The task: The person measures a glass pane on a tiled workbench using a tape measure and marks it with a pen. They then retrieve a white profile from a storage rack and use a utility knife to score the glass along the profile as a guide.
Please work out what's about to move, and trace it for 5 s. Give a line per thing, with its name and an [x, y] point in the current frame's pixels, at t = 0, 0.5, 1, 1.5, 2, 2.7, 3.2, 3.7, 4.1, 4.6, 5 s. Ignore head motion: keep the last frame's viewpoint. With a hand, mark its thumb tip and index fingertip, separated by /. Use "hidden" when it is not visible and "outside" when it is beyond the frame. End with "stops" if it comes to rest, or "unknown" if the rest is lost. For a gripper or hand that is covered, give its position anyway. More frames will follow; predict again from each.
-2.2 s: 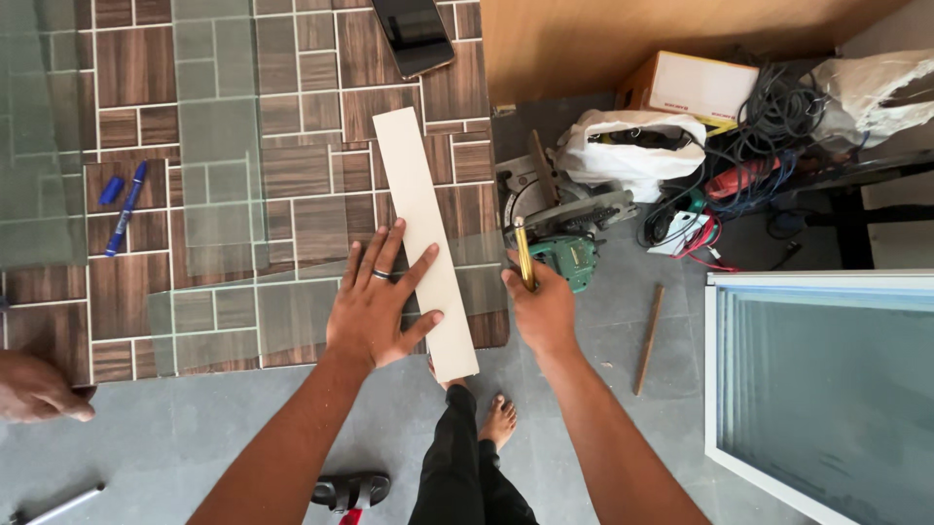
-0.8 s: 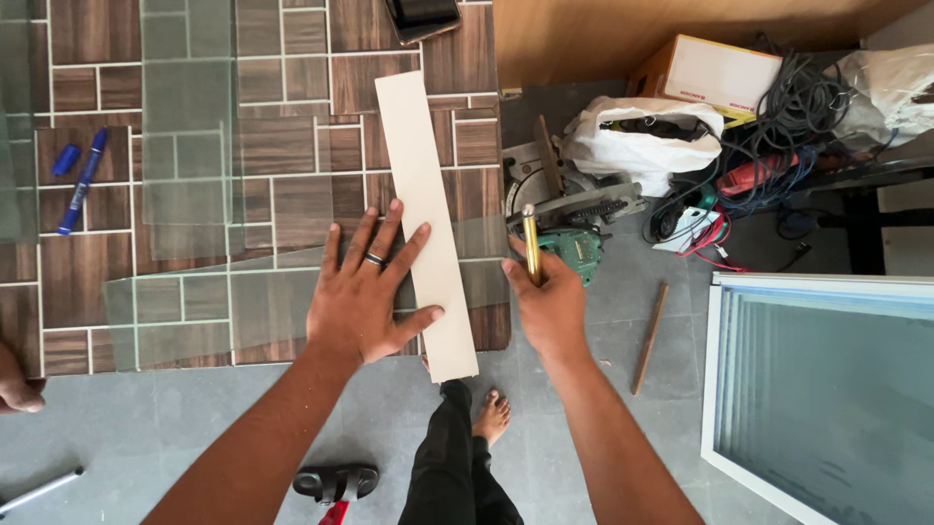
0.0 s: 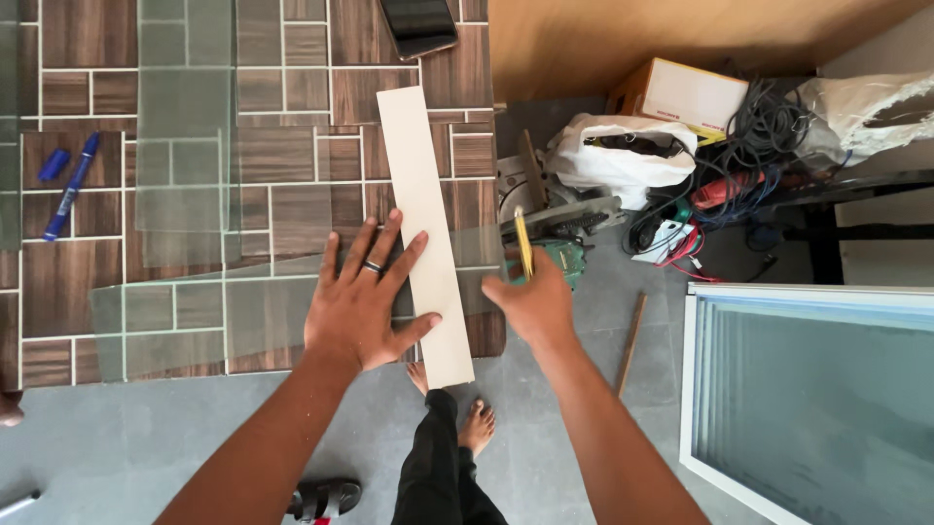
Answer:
white straightedge strip: [426, 238] [431, 235] [457, 239] [415, 197] [394, 167] [380, 164] [394, 179] [412, 190] [405, 221] [414, 219] [416, 216]
long narrow glass pane: [301, 300] [303, 301] [318, 316] [320, 312] [312, 294] [338, 280] [330, 308] [339, 313] [317, 318] [308, 314] [306, 313]
gold-handled glass cutter: [525, 257] [530, 264] [541, 288] [543, 287] [541, 276] [553, 250] [524, 243] [538, 251] [531, 265] stops
left hand: [440, 323]/[426, 231] [435, 305]/[429, 234] [425, 371]/[421, 303] [389, 333]/[399, 282] [362, 292]/[377, 246] [348, 291]/[363, 248] [371, 312]/[383, 265] [409, 323]/[415, 281] [446, 340]/[441, 287] [432, 319]/[408, 234] [432, 319]/[412, 235]
right hand: [487, 272]/[512, 252] [490, 276]/[512, 279] [510, 295]/[518, 309] [509, 301]/[530, 278] [523, 309]/[511, 270] [526, 258]/[534, 271] [489, 254]/[524, 272] [502, 259]/[532, 274] [497, 277]/[512, 280] [491, 272]/[507, 280] [488, 268]/[507, 279]

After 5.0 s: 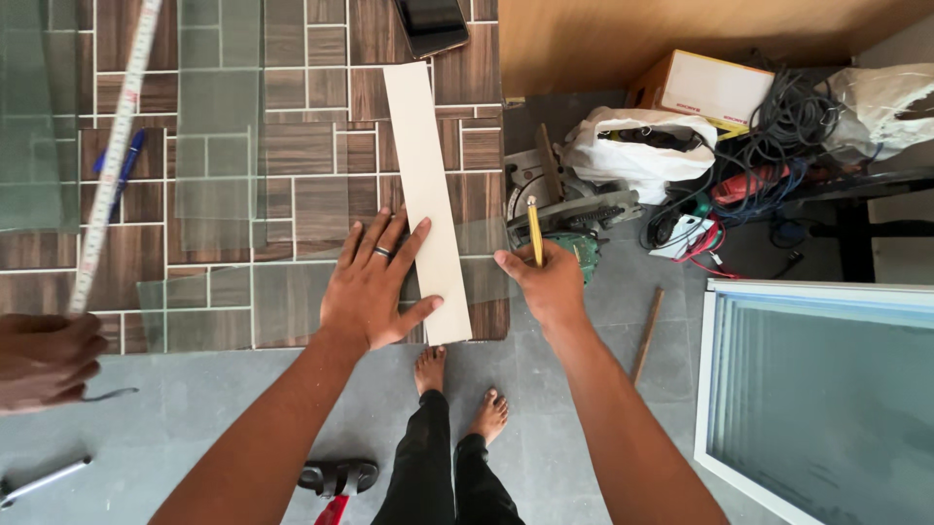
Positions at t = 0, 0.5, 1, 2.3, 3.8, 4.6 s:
gold-handled glass cutter: [537, 246] [539, 248] [539, 248] [543, 255] [544, 291] [537, 296]
right hand: [496, 255]/[515, 265] [496, 255]/[513, 265] [496, 256]/[513, 266] [513, 253]/[527, 272] [518, 277]/[507, 254] [503, 274]/[487, 270]

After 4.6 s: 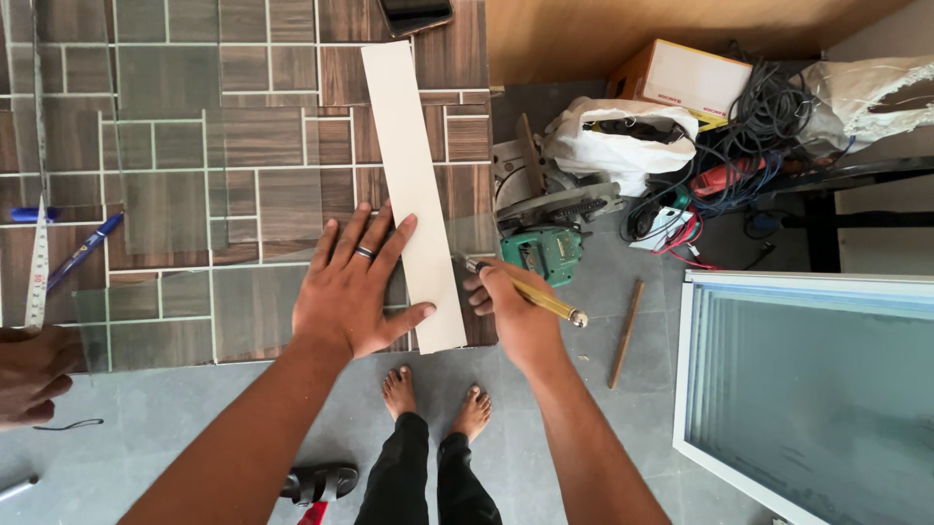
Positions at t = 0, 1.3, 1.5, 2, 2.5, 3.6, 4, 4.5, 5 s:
gold-handled glass cutter: [528, 293] [523, 230] [523, 229] [523, 228] [560, 235] [518, 269] [509, 262] [501, 234] [511, 256]
right hand: [492, 271]/[473, 267] [493, 215]/[464, 217] [491, 214]/[464, 216] [492, 214]/[462, 217] [528, 211]/[489, 213] [483, 243]/[462, 242] [472, 238]/[459, 233] [466, 224]/[460, 251] [474, 234]/[458, 231]

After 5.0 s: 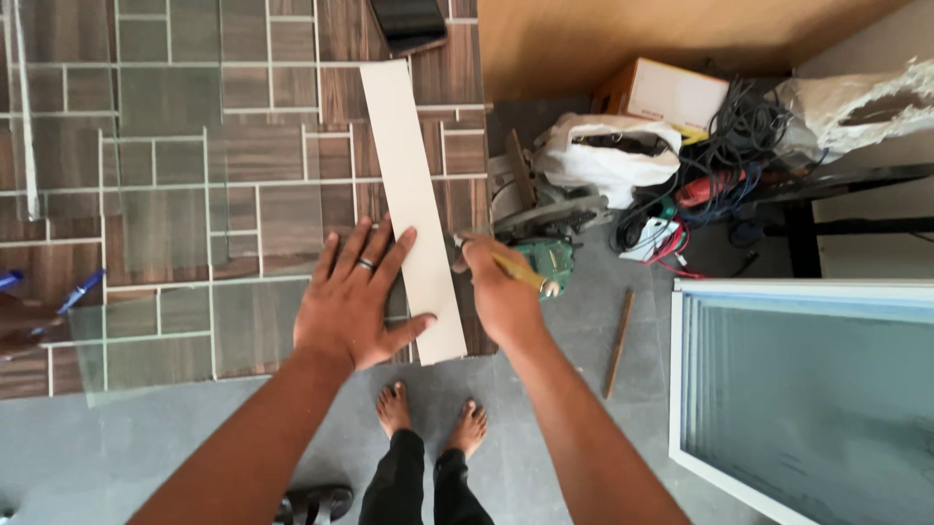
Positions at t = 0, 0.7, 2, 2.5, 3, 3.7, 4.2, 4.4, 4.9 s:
gold-handled glass cutter: [508, 265] [485, 230] outside [769, 515] [770, 502] [602, 285] [555, 256] stops
right hand: [472, 244]/[455, 242] [454, 227]/[463, 255] outside unknown

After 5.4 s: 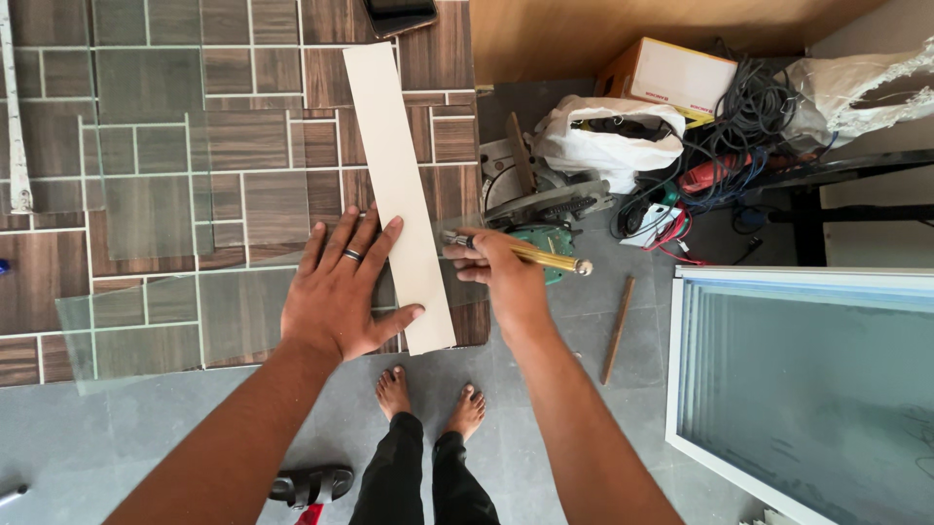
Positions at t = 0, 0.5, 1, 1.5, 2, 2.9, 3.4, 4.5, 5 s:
white straightedge strip: [400, 198] [402, 198] [402, 197] [401, 193] [402, 193] [401, 194] [400, 194] [389, 194] [451, 200]
long narrow glass pane: [277, 299] [275, 301] [273, 303] [275, 303] [273, 301] [272, 299] [274, 300] [290, 300] [337, 298]
gold-handled glass cutter: [518, 252] [496, 253] [478, 247] [474, 241] [478, 259] [484, 308] [489, 334] [528, 242] [563, 247]
left hand: [423, 312]/[399, 217] [423, 311]/[400, 215] [424, 310]/[401, 215] [425, 307]/[399, 216] [426, 305]/[401, 213] [425, 305]/[399, 212] [427, 303]/[400, 212] [404, 290]/[380, 207] [450, 295]/[439, 212]
right hand: [485, 237]/[461, 233] [461, 233]/[450, 224] [444, 231]/[441, 231] [442, 223]/[437, 233] [445, 238]/[442, 251] [455, 286]/[456, 280] [460, 311]/[461, 300] [504, 239]/[501, 250] [540, 258]/[544, 266]

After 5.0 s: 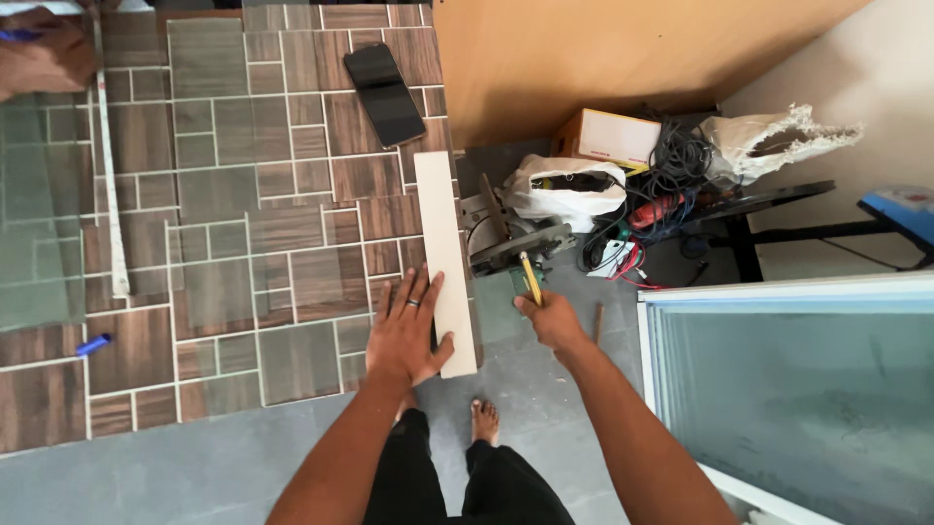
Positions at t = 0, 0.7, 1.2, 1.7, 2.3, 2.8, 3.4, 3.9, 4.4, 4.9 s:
white straightedge strip: [445, 264] [430, 251] [429, 250] [429, 250] [429, 250] [429, 250] [429, 250] [423, 260] [427, 265] [426, 231]
long narrow glass pane: [358, 347] [361, 343] [353, 340] [362, 345] [361, 343] [362, 343] [361, 337] [370, 347] [379, 348] [374, 329]
gold-handled glass cutter: [534, 290] [517, 330] [502, 349] [495, 352] [499, 355] [502, 362] [540, 305] [532, 311] [536, 313] [548, 298]
left hand: [450, 336]/[437, 273] [449, 287]/[443, 245] [505, 273]/[485, 273] [504, 273]/[487, 273] [504, 271]/[485, 272] [502, 271]/[481, 274] [496, 301]/[482, 257] [430, 326]/[423, 273] [442, 382]/[454, 324] [386, 347]/[432, 294]
right hand: [517, 301]/[520, 306] [522, 315]/[509, 321] [507, 350]/[496, 346] [500, 356]/[495, 356] [504, 358]/[497, 357] [508, 368]/[498, 367] [518, 311]/[521, 308] [510, 332]/[521, 303] [521, 339]/[520, 310] [524, 308]/[525, 317]

